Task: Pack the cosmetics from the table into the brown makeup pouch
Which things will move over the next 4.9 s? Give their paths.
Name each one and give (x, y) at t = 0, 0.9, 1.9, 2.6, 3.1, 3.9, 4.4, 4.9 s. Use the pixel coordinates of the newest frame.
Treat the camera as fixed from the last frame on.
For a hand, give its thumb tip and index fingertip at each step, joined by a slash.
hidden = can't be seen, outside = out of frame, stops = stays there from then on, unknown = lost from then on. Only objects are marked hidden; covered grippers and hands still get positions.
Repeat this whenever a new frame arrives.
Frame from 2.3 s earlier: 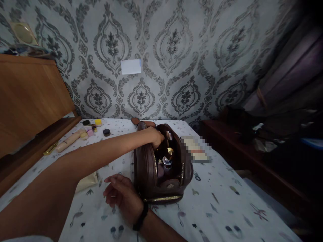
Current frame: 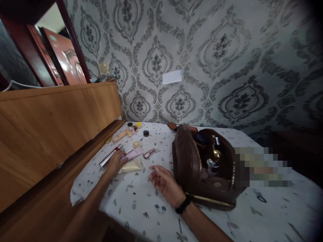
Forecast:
slim gold cosmetic tube: (110, 139) hidden (109, 140) (126, 149) stops
silver tube with red band: (110, 157) (110, 157) (110, 157) (111, 154) (111, 148) (110, 151) stops
left hand: (127, 158)/(127, 155) (116, 140)/(116, 138) (109, 142)/(107, 143) (115, 154)/(113, 150) (115, 149)/(113, 148) (121, 162)/(123, 158) (123, 163)/(120, 163) (125, 158)/(122, 156)

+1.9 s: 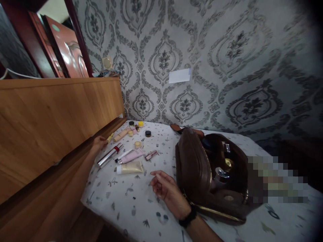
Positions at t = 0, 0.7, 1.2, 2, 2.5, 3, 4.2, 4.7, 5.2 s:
slim gold cosmetic tube: (110, 138) (127, 148) stops
silver tube with red band: (110, 155) (111, 153) (111, 148) (110, 151) stops
pale green jar with black lid: (132, 124) (132, 124) (132, 124) (132, 124) (132, 124) hidden hidden hidden (143, 125)
left hand: (109, 140)/(107, 141) (115, 153)/(112, 149) (115, 148)/(113, 147) (121, 162)/(123, 159) (123, 163)/(120, 163) (125, 158)/(122, 156) unknown

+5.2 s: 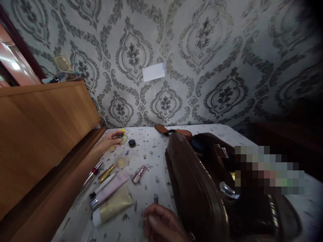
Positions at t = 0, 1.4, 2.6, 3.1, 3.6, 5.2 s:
left hand: (122, 139)/(123, 133) (218, 171)/(210, 143) (217, 181)/(219, 170) (207, 183)/(208, 171) unknown
right hand: (148, 214)/(142, 218) (168, 196)/(148, 213) (166, 198)/(147, 214) (167, 200)/(148, 216) (166, 200)/(148, 216) (160, 210)/(147, 212)

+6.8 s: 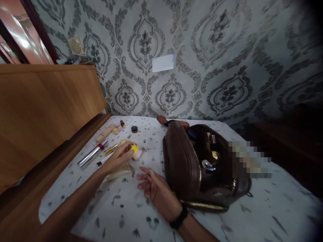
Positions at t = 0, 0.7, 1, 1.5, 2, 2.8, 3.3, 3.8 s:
white jar with yellow lid: (136, 151) (139, 176) (138, 178) (137, 181) (138, 178) (143, 181) (146, 174) (198, 142)
left hand: (133, 150)/(136, 145) (139, 183)/(141, 168) (138, 185)/(139, 171) (136, 176)/(136, 175) (138, 181)/(139, 171) (143, 189)/(142, 171) (144, 177)/(144, 165) (197, 145)/(192, 129)
right hand: (150, 169)/(141, 169) (142, 182)/(141, 169) (140, 184)/(140, 171) (138, 190)/(140, 174) (142, 182)/(139, 175) (151, 170)/(141, 186) (158, 163)/(143, 180) (162, 163)/(145, 176)

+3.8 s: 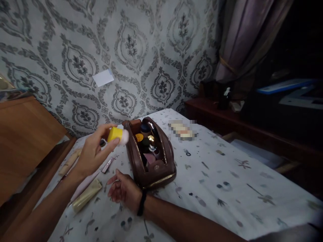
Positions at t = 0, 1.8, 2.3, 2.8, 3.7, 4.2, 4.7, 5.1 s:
white jar with yellow lid: (118, 136) (144, 147) (144, 147) (144, 148) (142, 146) stops
left hand: (118, 139)/(117, 128) (142, 149)/(143, 144) unknown
right hand: (119, 163)/(108, 184) (117, 165)/(108, 184) (116, 165)/(108, 184) (116, 166)/(108, 184) (114, 166)/(108, 184) (115, 166)/(108, 185) (114, 167)/(108, 184) (110, 172)/(108, 183)

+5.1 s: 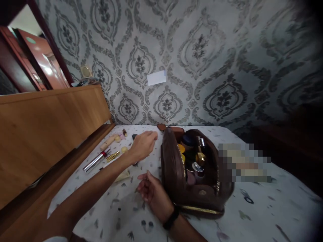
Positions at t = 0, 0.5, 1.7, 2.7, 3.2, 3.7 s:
small brown jar with black lid: (134, 136) (134, 136) (131, 146) (142, 171) (176, 130) hidden
right hand: (146, 169)/(138, 178) (142, 170)/(137, 177) (140, 170)/(136, 176) (152, 166)/(137, 177) stops

